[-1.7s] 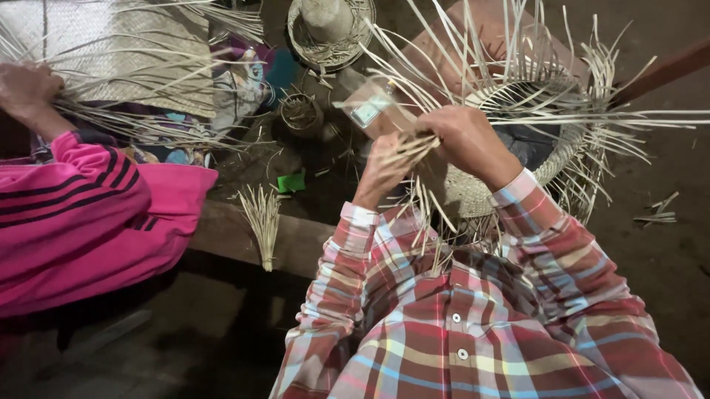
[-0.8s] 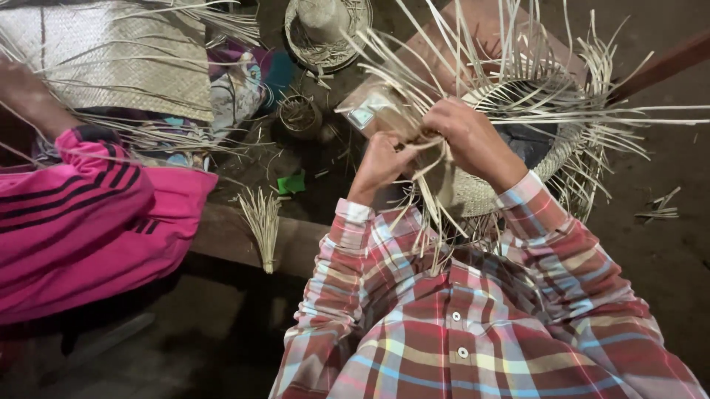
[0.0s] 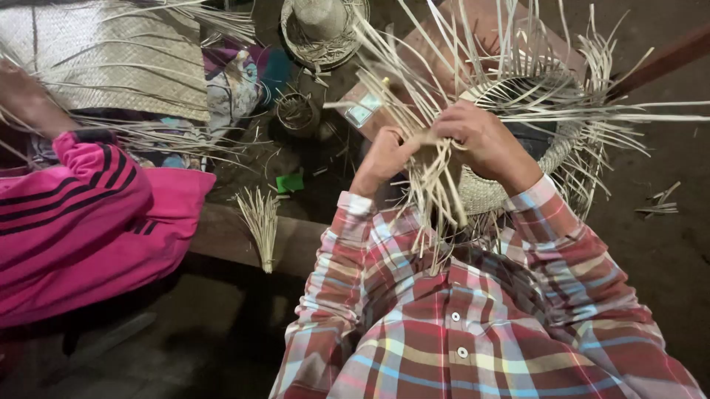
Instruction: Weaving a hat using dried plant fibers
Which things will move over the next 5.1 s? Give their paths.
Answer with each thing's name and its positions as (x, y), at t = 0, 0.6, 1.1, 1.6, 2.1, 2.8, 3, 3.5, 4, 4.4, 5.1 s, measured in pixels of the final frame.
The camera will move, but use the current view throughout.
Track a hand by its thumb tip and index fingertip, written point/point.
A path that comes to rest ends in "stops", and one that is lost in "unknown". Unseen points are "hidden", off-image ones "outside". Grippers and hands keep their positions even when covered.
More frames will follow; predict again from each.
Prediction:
left hand: (428, 141)/(426, 151) (434, 140)/(427, 151) (435, 134)/(439, 130) (441, 141)/(440, 134) (446, 138)/(443, 136) (448, 139)/(442, 134) (447, 128)/(443, 125) (462, 127)/(440, 127) (460, 126)/(446, 127) (449, 116)/(448, 127) (459, 122)/(441, 121)
right hand: (445, 146)/(434, 140) (453, 138)/(438, 132) (443, 141)/(445, 132) (446, 127)/(451, 125) (450, 122)/(449, 119) (458, 118)/(460, 116) (461, 129)/(458, 125) (460, 116)/(465, 113) (472, 102)/(467, 104) (468, 93)/(468, 104) (489, 124)/(481, 121)

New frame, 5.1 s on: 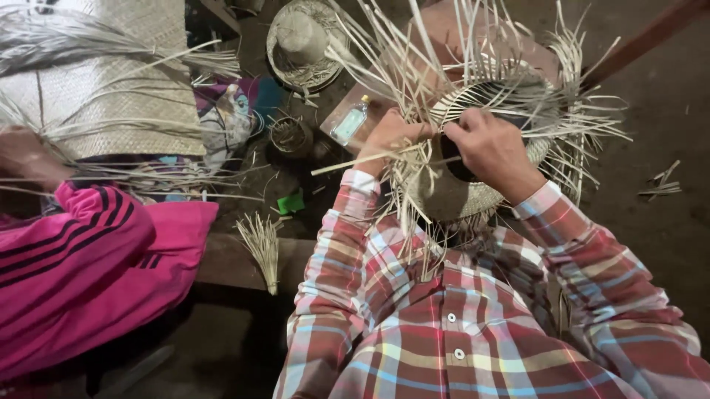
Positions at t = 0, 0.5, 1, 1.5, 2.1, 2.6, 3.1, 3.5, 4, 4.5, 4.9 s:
partly woven straw hat: (488, 141) (490, 139) (485, 138) (488, 132) (485, 138) (485, 139) (494, 136) (496, 131) (524, 109) (495, 125) (491, 133)
left hand: (434, 131)/(419, 131) (444, 130)/(419, 118) (417, 121)/(416, 126) (430, 123)/(426, 120) (384, 110)/(397, 122) (361, 121)/(373, 134) (435, 137)/(415, 122) (444, 134)/(425, 132) (470, 143)/(432, 133) (455, 162)/(425, 147) (432, 162)/(398, 155)
right hand: (461, 130)/(452, 128) (462, 128)/(451, 125) (456, 114)/(452, 113) (407, 117)/(405, 119) (404, 231)/(407, 217) (408, 244)/(397, 231) (447, 212)/(444, 223) (511, 128)/(489, 131) (563, 107)/(525, 115) (527, 117)/(500, 126) (521, 139)/(500, 136)

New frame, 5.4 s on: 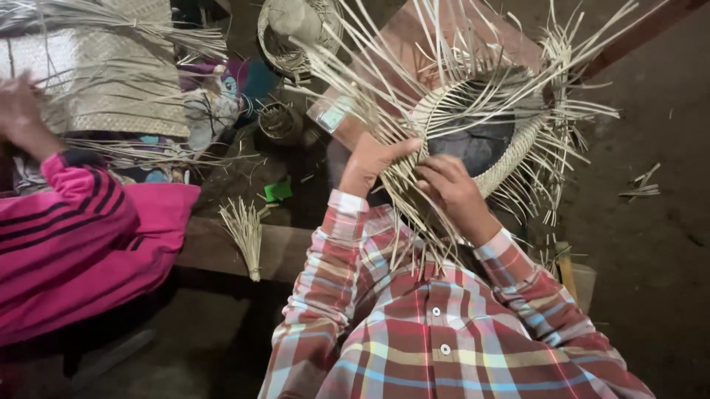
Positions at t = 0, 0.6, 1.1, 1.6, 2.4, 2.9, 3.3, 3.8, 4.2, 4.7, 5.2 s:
partly woven straw hat: (473, 137) (473, 134) (475, 137) (481, 139) (470, 142) (474, 140) (468, 145) (469, 135) (449, 150) stops
single dried fiber strand: hidden hidden hidden hidden hidden hidden hidden (321, 246) (321, 246) (321, 246) (319, 206)
left hand: (432, 146)/(408, 135) (423, 141)/(405, 156) (429, 139)/(414, 149) (416, 140)/(410, 139) (384, 173)/(382, 189) (382, 173)/(382, 176) (367, 177)/(369, 182) (252, 206)/(283, 204) (305, 226)/(310, 229) (308, 222)/(314, 218) (321, 218)/(322, 219)
right hand: (418, 182)/(417, 167) (442, 139)/(425, 134) (421, 135)/(420, 127) (376, 172)/(369, 165) (348, 231)/(341, 227) (363, 243)/(359, 236) (408, 171)/(394, 171) (426, 108)/(424, 101) (452, 111)/(451, 110) (470, 129)/(469, 132) (471, 139)/(471, 141)

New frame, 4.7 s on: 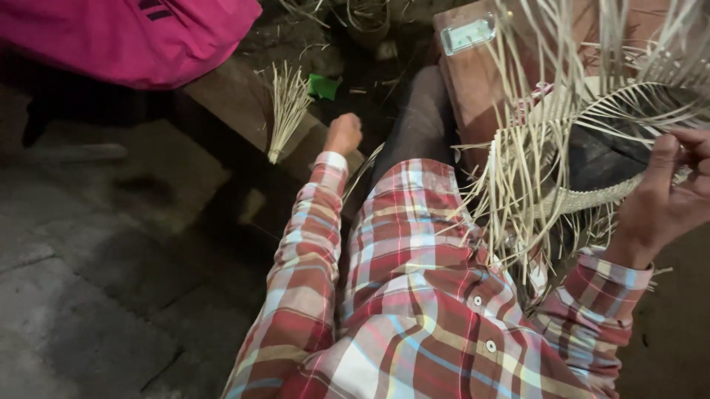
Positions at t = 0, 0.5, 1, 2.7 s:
single dried fiber strand: (364, 166) (386, 121) (377, 76) (607, 175)
left hand: (356, 131)/(363, 132) (370, 135)/(369, 137) (373, 118)/(372, 108) (562, 180)/(572, 155)
right hand: (672, 135)/(667, 137) (670, 146)/(668, 149) (650, 147)/(650, 151) (593, 169)/(598, 173)

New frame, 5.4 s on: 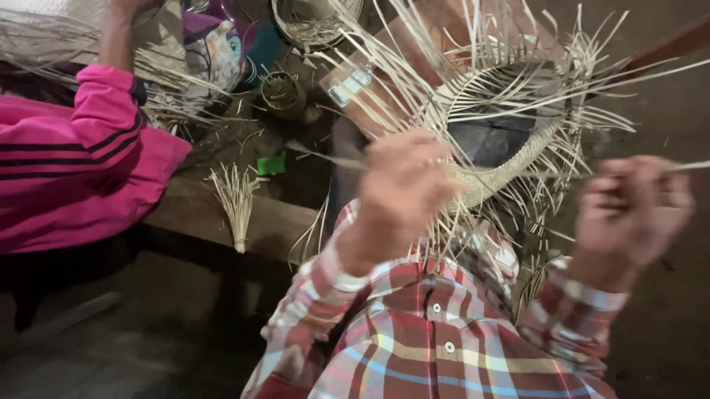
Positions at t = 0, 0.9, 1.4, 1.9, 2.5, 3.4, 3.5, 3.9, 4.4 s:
single dried fiber strand: (521, 172) (518, 154) (544, 161) (519, 115) (503, 126) (490, 123) (492, 124) (492, 124) hidden
left hand: (470, 188)/(457, 160) (398, 135)/(407, 137) (343, 151)/(347, 151) (377, 170)/(380, 168) (375, 173)/(373, 176) (357, 160)/(366, 162) (377, 160)/(381, 164) (388, 161)/(389, 156) (391, 157)/(392, 166)
right hand: (642, 166)/(649, 172) outside unknown

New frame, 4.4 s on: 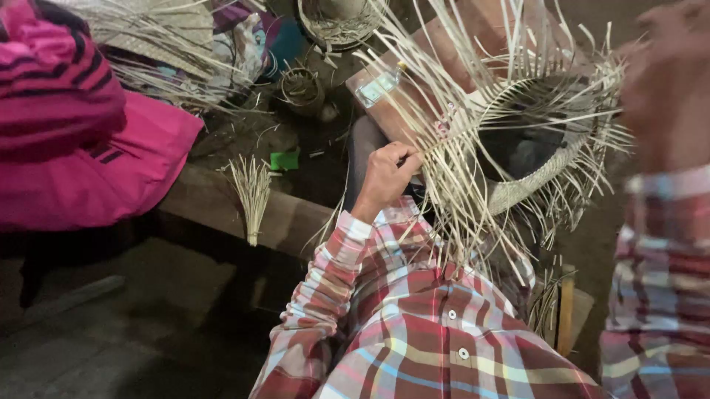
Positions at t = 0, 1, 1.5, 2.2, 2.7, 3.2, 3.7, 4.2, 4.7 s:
left hand: (421, 155)/(420, 163) (430, 153)/(431, 152) (421, 156)/(421, 158) (416, 159)/(424, 154) (413, 160)/(422, 151) (421, 156)/(424, 150) (423, 169)/(427, 153) (432, 154)/(437, 146) (409, 144)/(416, 137)
right hand: (622, 45)/(637, 29) (437, 138)/(429, 125) (448, 146)/(442, 137) (432, 148)/(424, 142) (434, 147)/(429, 143) (435, 158)/(425, 157) (433, 161)/(427, 151) (437, 148)/(424, 136) (435, 138)/(433, 135)

